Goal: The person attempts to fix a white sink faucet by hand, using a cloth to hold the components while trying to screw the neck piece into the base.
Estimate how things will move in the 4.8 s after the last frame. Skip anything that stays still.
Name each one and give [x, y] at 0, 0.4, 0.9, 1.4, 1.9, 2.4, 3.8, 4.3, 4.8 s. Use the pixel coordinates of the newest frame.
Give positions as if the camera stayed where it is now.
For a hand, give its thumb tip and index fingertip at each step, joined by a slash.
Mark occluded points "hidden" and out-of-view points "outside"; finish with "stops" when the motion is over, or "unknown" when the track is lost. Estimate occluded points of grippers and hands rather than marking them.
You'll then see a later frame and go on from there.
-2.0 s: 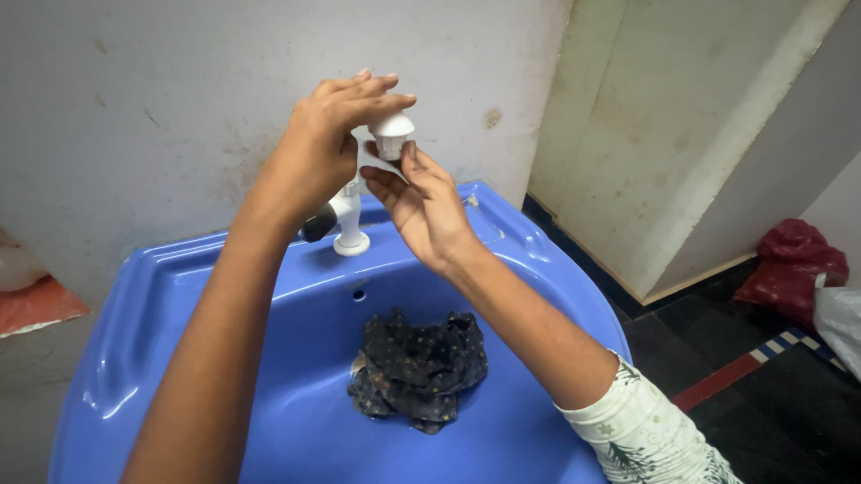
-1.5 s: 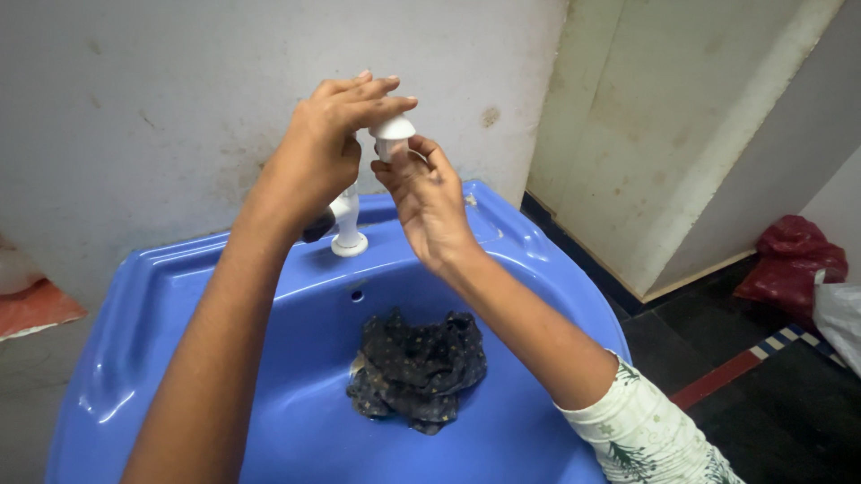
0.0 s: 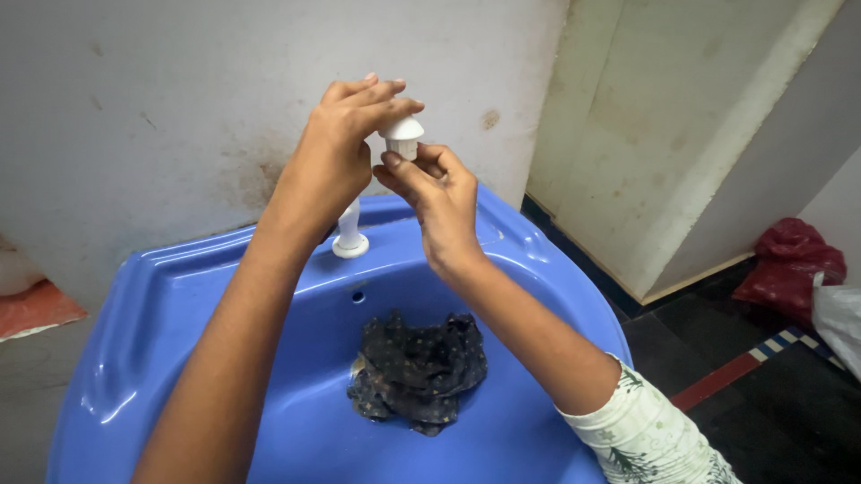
white ribbed faucet nozzle: [402, 149] [397, 149] [402, 147] [400, 150] [406, 147] [403, 142] [373, 134] stops
white curved faucet neck: [398, 128] [401, 128] [399, 127] [398, 128] [403, 125] [394, 111] [330, 85] stops
left hand: [355, 150]/[416, 98] [391, 159]/[419, 101] [351, 142]/[415, 98] [349, 140]/[417, 97] [354, 143]/[422, 96] [369, 145]/[400, 66] [403, 138]/[373, 152] [390, 142]/[375, 121] [377, 137]/[383, 123]
right hand: [396, 157]/[396, 150] [402, 158]/[381, 145] [406, 158]/[406, 134] [412, 153]/[400, 138] [403, 152]/[407, 132] [423, 139]/[407, 125] [333, 69]/[334, 66] [335, 66]/[337, 68] [339, 64]/[337, 67]

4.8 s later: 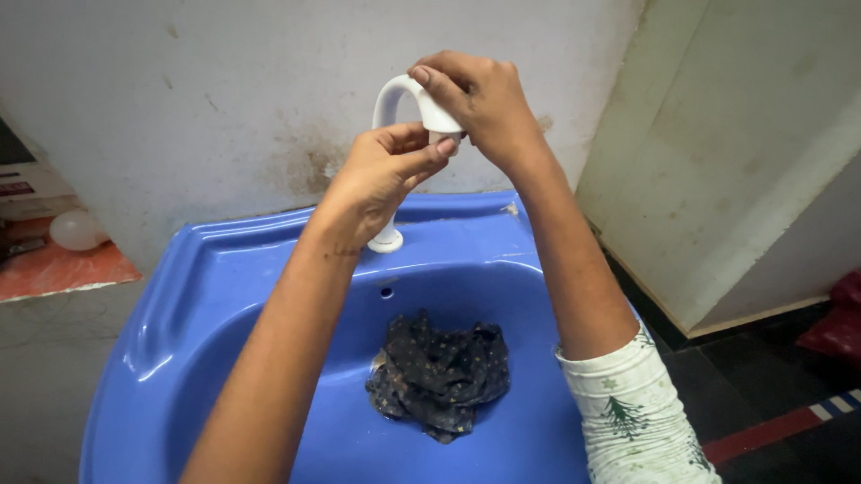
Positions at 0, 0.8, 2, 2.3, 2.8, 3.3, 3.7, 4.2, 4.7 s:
left hand: [451, 146]/[455, 132] [449, 150]/[403, 90] [449, 142]/[395, 95] [457, 149]/[397, 86] [460, 151]/[396, 81] [461, 149]/[394, 87] [461, 144]/[392, 87] [458, 148]/[382, 74] [460, 144]/[382, 77]

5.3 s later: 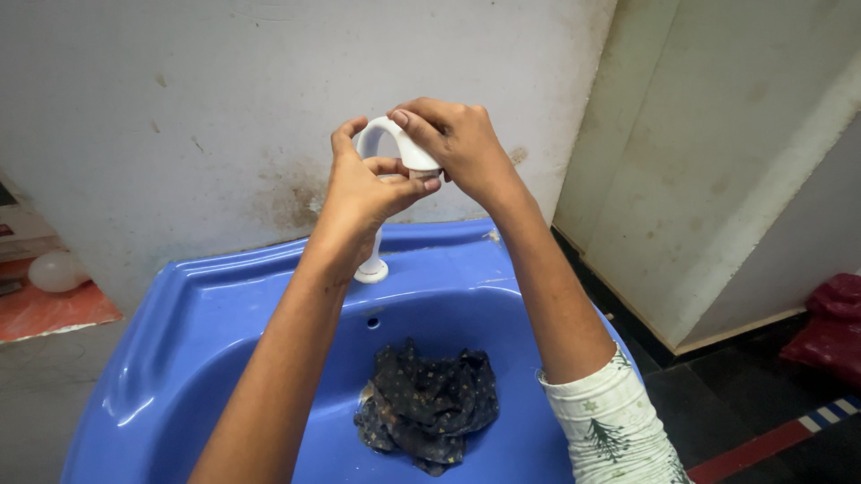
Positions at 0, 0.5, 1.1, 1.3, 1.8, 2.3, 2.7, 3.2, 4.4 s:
white curved faucet neck: [393, 129] [394, 131] [394, 128] [392, 125] [395, 125] [395, 126] [396, 127] [398, 129] [425, 148]
left hand: [433, 182]/[361, 121] [425, 181]/[366, 124] [439, 178]/[361, 113] [444, 176]/[364, 118] [446, 191]/[368, 111] [430, 186]/[367, 120] [422, 182]/[371, 121] [453, 187]/[364, 111] [402, 218]/[424, 133]
right hand: [401, 113]/[394, 116] [401, 114]/[394, 117] [399, 114]/[394, 115] [398, 113]/[393, 113] [399, 111]/[393, 112] [402, 110]/[394, 111] [403, 112]/[394, 116] [405, 111]/[400, 116] [435, 193]/[440, 170]

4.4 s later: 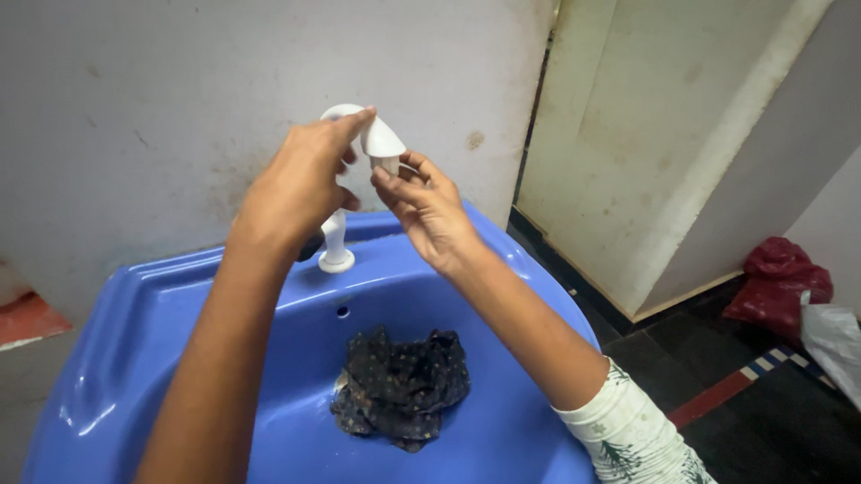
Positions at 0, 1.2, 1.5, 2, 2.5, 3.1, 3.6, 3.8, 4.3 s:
white curved faucet neck: [370, 126] [387, 148] stops
left hand: [352, 201]/[368, 111] [359, 148]/[399, 120] [368, 154]/[402, 121] [363, 149]/[395, 118] [359, 147]/[395, 120] [356, 156]/[397, 125] [367, 164]/[395, 124] [363, 162]/[396, 123] [364, 150]/[393, 117]
right hand: [384, 173]/[389, 150] [395, 171]/[383, 160] [408, 162]/[382, 155] [394, 175]/[367, 159] [384, 176]/[382, 157] [367, 182]/[380, 177] [372, 178]/[363, 172] [366, 171]/[363, 178] [367, 176]/[372, 184]

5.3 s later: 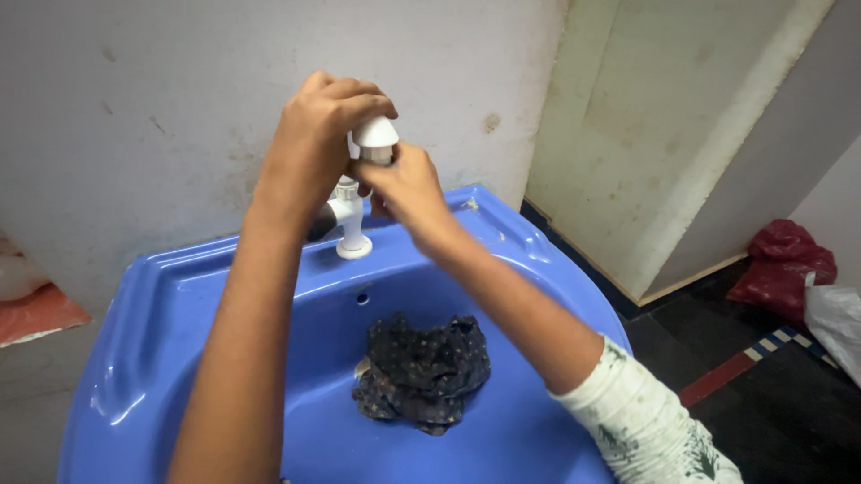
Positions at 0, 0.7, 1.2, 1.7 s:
white curved faucet neck: [374, 130] [375, 136] [372, 137] [354, 127]
left hand: [357, 124]/[390, 104] [361, 144]/[385, 118] [347, 152]/[390, 120] [321, 154]/[375, 104]
right hand: [349, 166]/[356, 170] [354, 159]/[360, 175] [353, 182]/[362, 169] [408, 396]/[410, 350]

